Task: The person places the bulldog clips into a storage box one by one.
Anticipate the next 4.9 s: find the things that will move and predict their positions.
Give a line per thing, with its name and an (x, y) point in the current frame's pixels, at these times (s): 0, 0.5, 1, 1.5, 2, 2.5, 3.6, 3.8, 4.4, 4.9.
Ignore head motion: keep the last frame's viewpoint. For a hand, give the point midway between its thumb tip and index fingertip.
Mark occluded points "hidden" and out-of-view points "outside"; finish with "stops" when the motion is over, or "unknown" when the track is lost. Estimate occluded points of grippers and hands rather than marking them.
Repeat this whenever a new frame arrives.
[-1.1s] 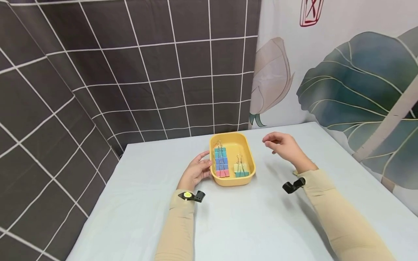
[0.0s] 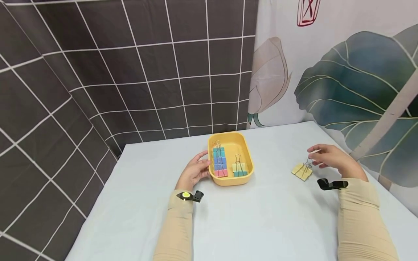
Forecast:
yellow bulldog clip: (304, 170) (304, 170) (307, 165) (308, 157) (290, 146) (274, 140) (250, 140) (245, 141) (236, 147) (236, 153)
right hand: (313, 153) (312, 156) (315, 152) (315, 145) (296, 133) (278, 127) (252, 127) (247, 130) (237, 137) (237, 142)

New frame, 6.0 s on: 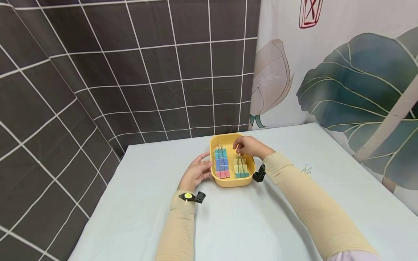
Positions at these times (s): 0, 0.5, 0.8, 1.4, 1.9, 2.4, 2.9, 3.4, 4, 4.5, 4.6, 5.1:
yellow bulldog clip: (302, 176) (302, 176) (302, 176) (302, 176) (302, 176) (302, 176) (302, 176) (302, 176) (302, 174) (293, 160) (292, 157) (279, 147)
right hand: (241, 151) (239, 153) (240, 153) (250, 139) (281, 138) (303, 150) (306, 161) (307, 165) (307, 163) (300, 150) (298, 148) (283, 136)

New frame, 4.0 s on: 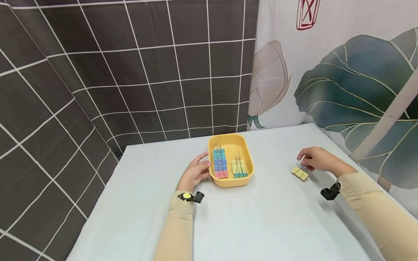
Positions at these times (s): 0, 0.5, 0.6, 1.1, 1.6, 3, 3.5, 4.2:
yellow bulldog clip: (300, 174) (291, 160) (290, 157) (277, 147) (260, 140) (236, 146) (237, 152) (238, 157)
right hand: (304, 163) (298, 150) (296, 148) (280, 136) (263, 129) (238, 137) (238, 143) (238, 148)

